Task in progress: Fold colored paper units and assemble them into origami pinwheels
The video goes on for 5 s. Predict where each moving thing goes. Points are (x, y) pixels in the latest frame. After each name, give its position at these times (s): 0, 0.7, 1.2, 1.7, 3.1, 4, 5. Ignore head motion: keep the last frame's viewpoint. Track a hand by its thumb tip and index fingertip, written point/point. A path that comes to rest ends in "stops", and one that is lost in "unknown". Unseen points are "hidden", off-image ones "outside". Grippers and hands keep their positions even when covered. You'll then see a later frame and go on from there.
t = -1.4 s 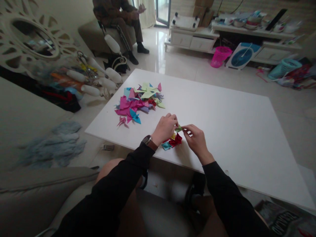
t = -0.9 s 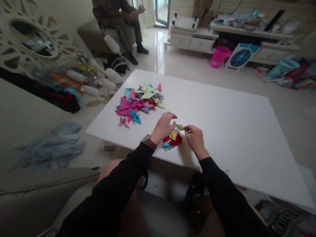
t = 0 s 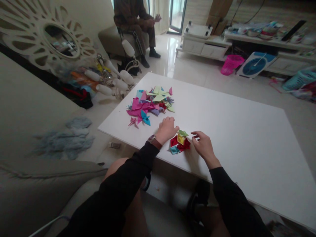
blue paper crane: (145, 118) (145, 118) (163, 116) (190, 130) (196, 129) (191, 134) (191, 135)
left hand: (177, 126)/(174, 122) (157, 125)/(150, 123) (158, 118)/(161, 118) (181, 127)/(186, 124) (192, 129)/(189, 126) (190, 131)/(191, 131) (189, 130)/(192, 127)
right hand: (193, 137)/(190, 134) (196, 139)/(193, 138) (196, 138)/(193, 137) (197, 131)/(195, 130) (196, 133)/(201, 127) (195, 136)/(195, 131) (192, 134)/(193, 134)

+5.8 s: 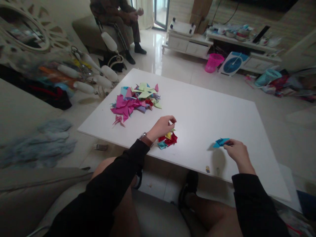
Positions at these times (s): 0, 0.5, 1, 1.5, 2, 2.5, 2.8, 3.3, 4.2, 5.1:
light pink paper crane: (118, 120) (118, 120) (118, 120) (118, 120) (116, 119) (175, 133) (182, 130) (180, 128) (180, 130) (188, 123)
left hand: (173, 125)/(176, 124) (174, 125)/(176, 125) (168, 123)/(169, 121) (138, 120)/(128, 117) (137, 118)/(132, 116) (172, 132)/(174, 133) (180, 132)/(180, 133) (177, 129)/(179, 128) (180, 132)/(180, 130) (184, 127)/(184, 125)
right hand: (224, 145)/(223, 144) (223, 147)/(224, 146) (221, 137)/(222, 136) (204, 129)/(203, 129) (203, 130)/(201, 130) (193, 132)/(191, 133) (187, 129)/(186, 131) (184, 131)/(182, 130) (184, 131)/(182, 131) (191, 126)/(190, 126)

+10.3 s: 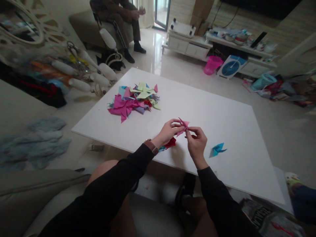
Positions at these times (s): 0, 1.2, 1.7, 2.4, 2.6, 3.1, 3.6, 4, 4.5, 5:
light pink paper crane: (185, 125) (205, 137) (214, 148) stops
magenta paper pinwheel: (122, 107) (122, 107) (122, 107) (122, 107) (122, 105) (146, 88) (194, 125) (196, 124) (194, 129) (198, 133)
left hand: (186, 127)/(181, 123) (181, 124)/(180, 124) (178, 124)/(178, 124) (144, 112)/(140, 108) (141, 110)/(134, 104) (157, 111)/(156, 95) (185, 147)/(194, 142) (180, 128)/(180, 121) (186, 129)/(182, 126) (189, 132)/(186, 129)
right hand: (187, 129)/(187, 129) (210, 135)/(211, 136) (220, 148)/(220, 147) (213, 137)/(214, 134) (210, 135)/(210, 133) (204, 129)/(204, 128) (196, 124)/(193, 125) (195, 126)/(198, 125) (196, 130)/(197, 131) (200, 132)/(202, 132)

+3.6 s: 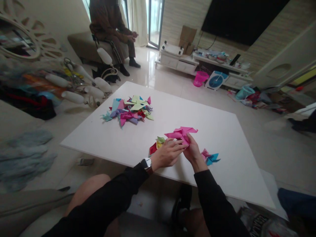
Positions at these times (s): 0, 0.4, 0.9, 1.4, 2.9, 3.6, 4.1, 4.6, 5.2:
magenta paper pinwheel: (182, 134) (184, 134) (183, 139) (186, 142) hidden (212, 134) stops
light green paper pinwheel: (136, 103) (136, 103) (136, 103) (136, 103) (136, 103) (136, 103) (137, 103) (164, 129) (170, 135)
left hand: (177, 155)/(185, 150) (171, 138)/(171, 130) (177, 138)/(173, 135) (180, 141)/(177, 138) (162, 129)/(163, 127) (147, 120)/(146, 116) (139, 115)/(140, 115) (158, 125)/(157, 122) (170, 135)/(167, 131)
right hand: (185, 133)/(183, 134) (185, 135)/(187, 134) (185, 139)/(187, 139) (189, 140)/(191, 140) unknown

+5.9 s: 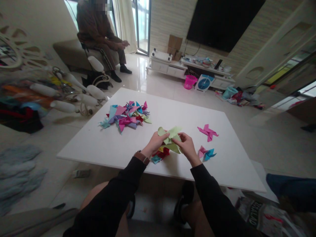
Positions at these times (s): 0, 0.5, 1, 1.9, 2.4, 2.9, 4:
light green paper pinwheel: (171, 139) (172, 139) (173, 141) (204, 131) (207, 131) (210, 131) (214, 132)
left hand: (172, 134)/(169, 134) (173, 140)/(170, 134) (173, 139)/(170, 135) (170, 135)/(169, 132) (167, 134)/(166, 132) (157, 131)/(157, 129) (136, 122)/(135, 120)
right hand: (172, 139)/(175, 137) (174, 139)/(175, 136) (172, 140)/(173, 135) (204, 131)/(207, 131) unknown

